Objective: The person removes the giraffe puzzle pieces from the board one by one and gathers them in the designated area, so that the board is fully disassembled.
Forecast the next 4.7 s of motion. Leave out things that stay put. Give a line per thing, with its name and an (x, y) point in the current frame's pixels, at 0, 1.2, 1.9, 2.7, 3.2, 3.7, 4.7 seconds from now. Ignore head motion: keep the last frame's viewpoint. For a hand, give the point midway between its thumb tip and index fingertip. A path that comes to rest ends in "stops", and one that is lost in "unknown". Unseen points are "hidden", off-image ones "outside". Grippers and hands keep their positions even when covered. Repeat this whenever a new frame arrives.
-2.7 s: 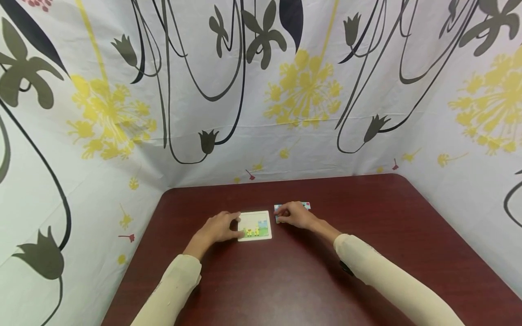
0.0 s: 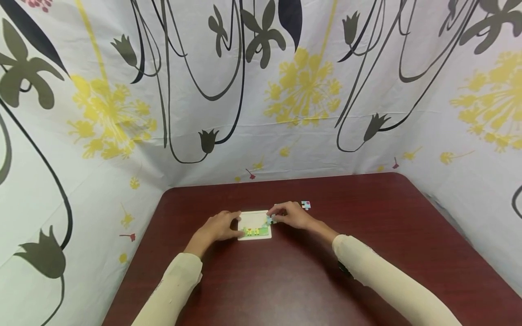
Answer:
light blue puzzle piece: (269, 220) (303, 215) (308, 215) (306, 216) hidden hidden (308, 217)
right hand: (275, 217) (310, 211) (314, 213) (310, 214) (295, 216) (277, 220) (253, 230)

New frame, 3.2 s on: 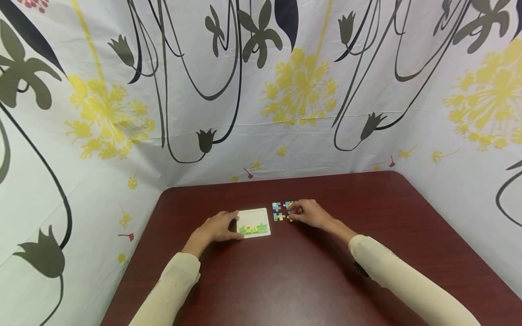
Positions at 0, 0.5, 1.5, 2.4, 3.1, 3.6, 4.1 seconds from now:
green corner puzzle piece: (245, 230) (245, 230) (245, 230) (244, 230) (244, 229) (254, 226) (267, 224)
right hand: (293, 214) (275, 218) (252, 229) (251, 228) (250, 226) (262, 223) (275, 221)

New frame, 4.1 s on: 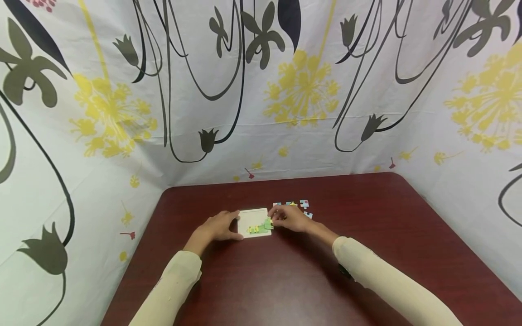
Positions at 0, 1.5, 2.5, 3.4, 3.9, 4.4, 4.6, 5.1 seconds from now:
green corner puzzle piece: (268, 224) (281, 229) hidden hidden hidden hidden hidden hidden
right hand: (276, 220) (286, 225) (265, 226) (258, 229) (258, 229) (257, 228) stops

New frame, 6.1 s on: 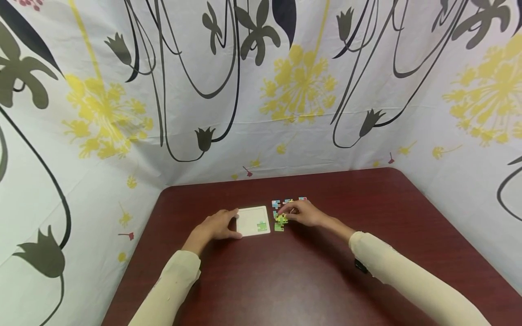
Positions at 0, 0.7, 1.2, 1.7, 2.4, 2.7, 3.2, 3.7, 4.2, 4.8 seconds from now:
yellow and green puzzle piece: (281, 219) (292, 223) (294, 226) stops
green corner puzzle piece: (262, 226) (262, 226) (262, 226) (262, 226) (262, 226) (262, 226) (261, 227) (261, 225) (271, 224) (292, 220)
right hand: (287, 216) (296, 218) (299, 223) (295, 222) (276, 223) (271, 223) (265, 226) (265, 225) (275, 220) (296, 215)

